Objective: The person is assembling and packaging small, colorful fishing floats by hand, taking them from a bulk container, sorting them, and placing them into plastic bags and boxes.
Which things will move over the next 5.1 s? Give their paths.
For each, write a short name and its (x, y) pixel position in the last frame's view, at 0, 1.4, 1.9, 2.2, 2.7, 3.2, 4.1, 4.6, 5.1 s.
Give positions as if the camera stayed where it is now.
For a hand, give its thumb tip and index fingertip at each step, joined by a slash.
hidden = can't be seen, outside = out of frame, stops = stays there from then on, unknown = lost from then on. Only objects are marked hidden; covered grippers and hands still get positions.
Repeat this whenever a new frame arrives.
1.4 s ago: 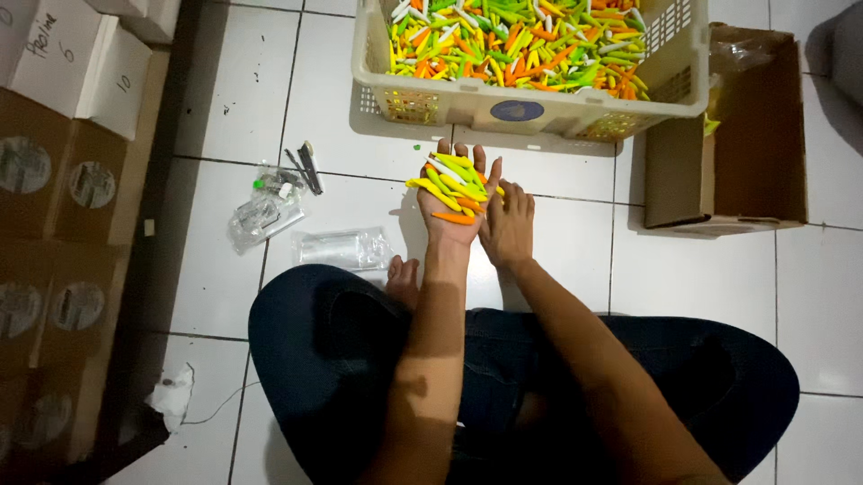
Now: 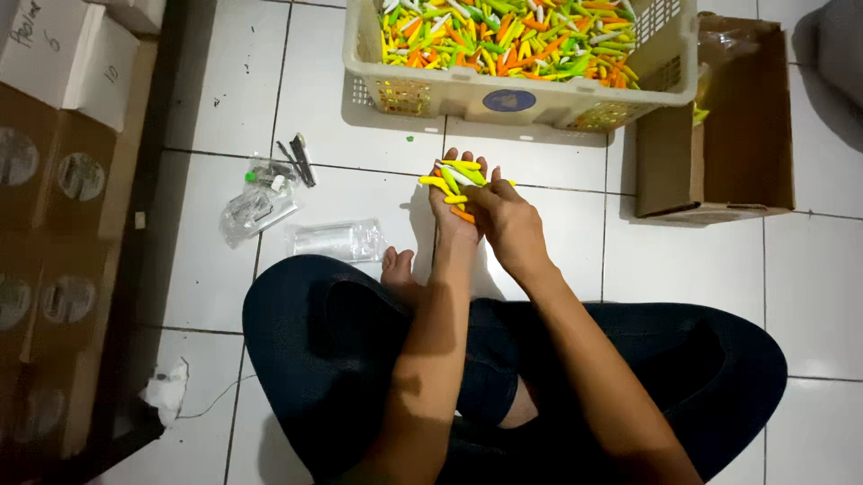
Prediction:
handful of colorful fishing floats: (456, 185) (442, 176) (444, 179) (446, 178) (449, 175) (443, 169) (452, 168) (457, 167) (476, 174)
left hand: (437, 164)/(454, 153) (414, 151)/(427, 138) (416, 155)/(427, 142) (419, 151)/(432, 139) (427, 151)/(440, 142) (413, 146)/(427, 136) (438, 155)/(459, 150) (430, 155)/(465, 155) (437, 146)/(478, 164)
right hand: (469, 206)/(460, 195) (540, 195)/(541, 187) (525, 187)/(527, 182) (555, 188)/(552, 177) (465, 203)/(471, 188) (523, 168)/(524, 161) (454, 173)/(461, 143) (460, 171)/(475, 159) (505, 158)/(503, 153)

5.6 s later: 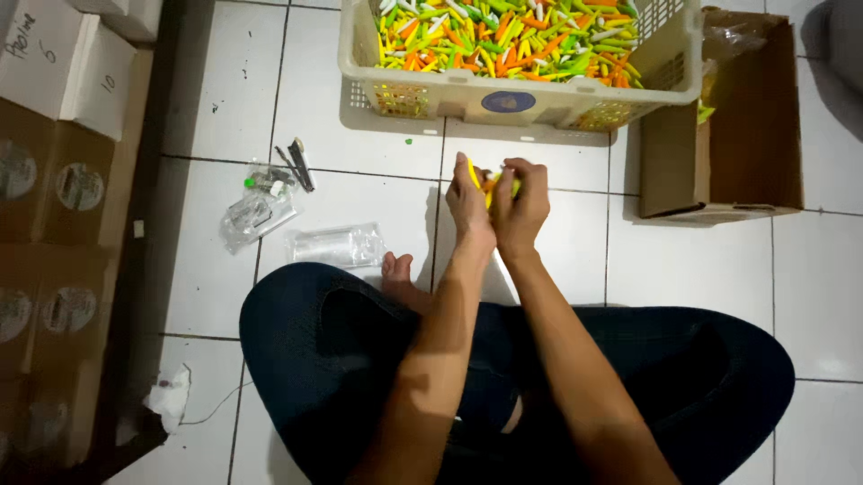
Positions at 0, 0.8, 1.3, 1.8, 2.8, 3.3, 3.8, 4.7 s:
handful of colorful fishing floats: (484, 183) (445, 141) (440, 149) stops
left hand: (461, 154)/(481, 179) (420, 83)/(437, 120) (421, 103)/(432, 134) (422, 99)/(436, 130) stops
right hand: (513, 169)/(510, 163) (530, 177)/(523, 170) (556, 169)/(550, 161) (555, 163)/(556, 165) (539, 176)/(545, 170) (520, 176)/(516, 169) (529, 171)/(521, 161) (523, 197)/(510, 179)

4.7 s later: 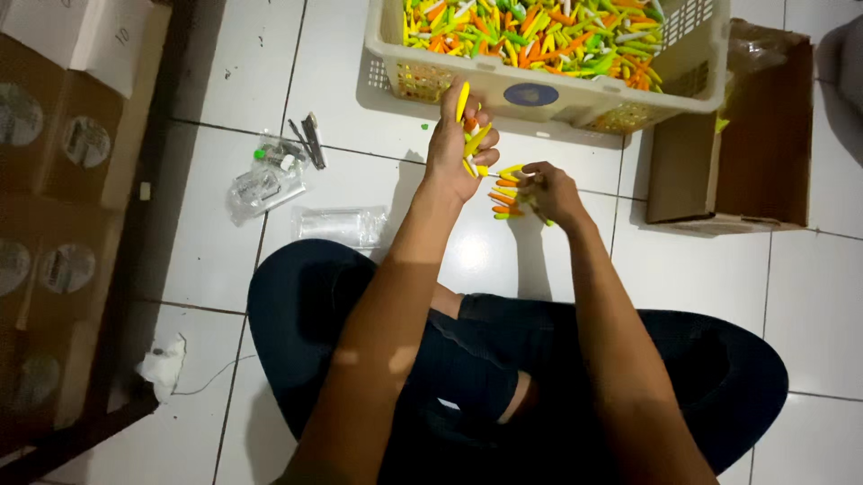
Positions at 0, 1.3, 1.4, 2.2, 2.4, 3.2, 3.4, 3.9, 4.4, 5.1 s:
handful of colorful fishing floats: (472, 135) (477, 133) (479, 134) (530, 161) (514, 165) (505, 151) (491, 145) (522, 8) hidden hidden
left hand: (460, 81)/(467, 118) (461, 81)/(472, 117) (463, 80)/(475, 116) (539, 120)/(538, 169) (519, 115)/(526, 152) (502, 109)/(516, 137) (487, 96)/(499, 124) outside/(522, 26) outside (361, 249)/(365, 203)
right hand: (535, 191)/(523, 172) (566, 184)/(559, 176) (556, 188)/(555, 174) (538, 138)/(541, 136) (573, 132)/(564, 128) (501, 162)/(509, 153) (540, 155)/(547, 148) (523, 181)/(527, 181) (541, 169)/(537, 164) (371, 200)/(376, 207)

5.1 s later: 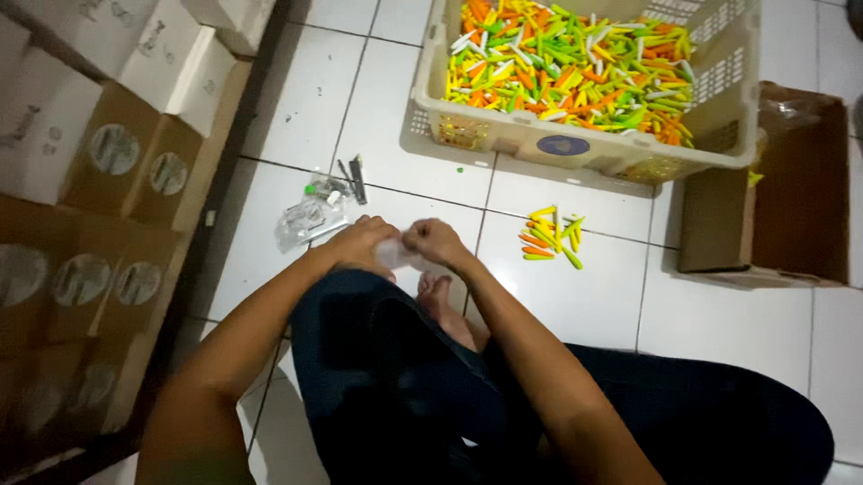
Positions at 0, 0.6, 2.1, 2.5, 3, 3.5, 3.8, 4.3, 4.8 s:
stack of clear plastic bags: (391, 252) (545, 216) (473, 229) (458, 233) (458, 233) (432, 223) (406, 216) (402, 224) (402, 224)
small clear plastic bag: hidden (546, 207) (601, 221) (592, 263) (587, 212) (620, 222) (615, 218) (581, 229) (578, 216)
left hand: (392, 282)/(399, 238) (516, 225)/(528, 222) (462, 228)/(458, 227) (521, 247)/(539, 211) (575, 224)/(588, 175) (432, 238)/(435, 231) (400, 231)/(404, 213) (602, 234)/(586, 220) (559, 207)/(567, 200)
right hand: (405, 237)/(409, 243) (553, 224)/(541, 190) (647, 198)/(631, 195) (608, 232)/(606, 226) (613, 210)/(610, 208) (643, 227)/(642, 217) (642, 217)/(641, 217) (578, 208)/(591, 223) (587, 217)/(601, 213)

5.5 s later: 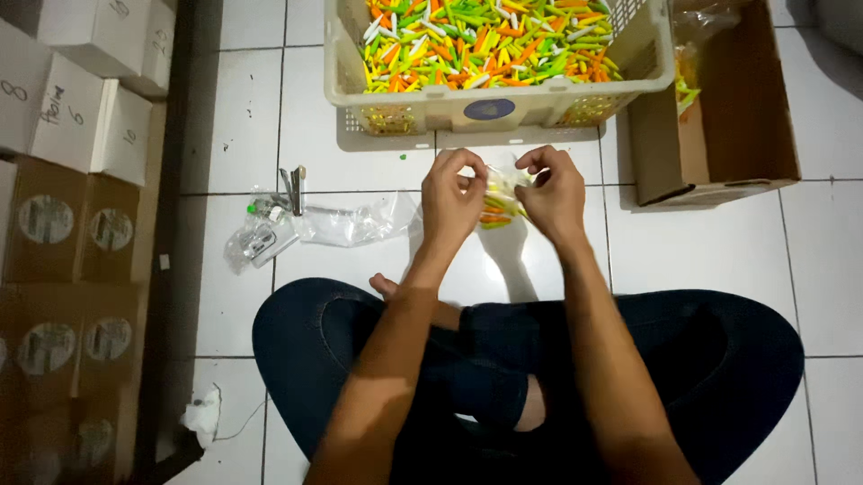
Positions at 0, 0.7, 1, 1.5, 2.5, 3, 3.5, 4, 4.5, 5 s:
small batch of colorful fishing floats: (500, 205) (488, 202) (481, 200) (489, 198) (480, 205) (477, 203) (496, 177) (499, 202) (507, 219) (504, 212)
small clear plastic bag: (502, 186) (457, 193) (459, 195) (459, 191) (456, 204) (457, 192) (474, 190) (461, 188) (469, 193) (488, 206)
left hand: (476, 180)/(484, 175) (436, 173)/(452, 178) (438, 174)/(457, 179) (438, 171)/(455, 177) (446, 183)/(456, 181) (436, 187)/(449, 182) (449, 199)/(463, 181) (485, 203)/(514, 180) (494, 206)/(521, 180) (499, 206)/(517, 174)
right hand: (524, 193)/(520, 168) (487, 190)/(508, 163) (468, 223)/(481, 184) (474, 208)/(485, 187) (474, 222)/(470, 195) (482, 218)/(469, 189) (490, 178)/(486, 173) (497, 190)/(498, 202) (501, 191)/(498, 208) (524, 179)/(499, 207)

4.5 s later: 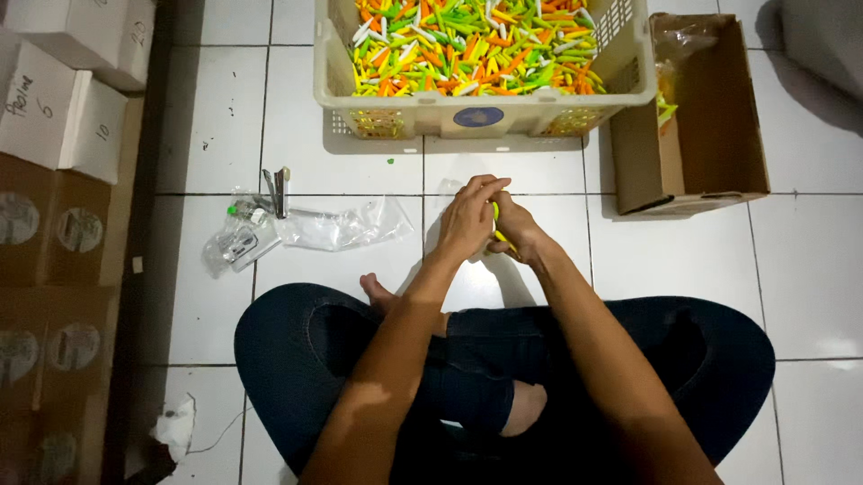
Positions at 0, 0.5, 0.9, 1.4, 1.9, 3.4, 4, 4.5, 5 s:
small batch of colorful fishing floats: (499, 221) (497, 212) (495, 217) (499, 214) (494, 209) (493, 197) (488, 214) (484, 190) (481, 188)
small clear plastic bag: (458, 195) (477, 208) (478, 206) (481, 206) (481, 205) (489, 207) (488, 214) (484, 190) (483, 185)
left hand: (483, 209)/(510, 183) (488, 209)/(506, 177) (493, 201)/(491, 177) (504, 211)/(500, 183) (500, 205)/(497, 190) (491, 210)/(495, 192) (476, 197)/(489, 206) (467, 197)/(483, 175) (473, 195)/(488, 170)
right hand: (490, 193)/(485, 211) (513, 182)/(487, 209) (497, 191)/(486, 209) (499, 187)/(487, 202) (495, 189)/(488, 209) (500, 216)/(499, 211) (536, 146)/(518, 143) (501, 181)/(494, 163) (532, 189)/(513, 135)

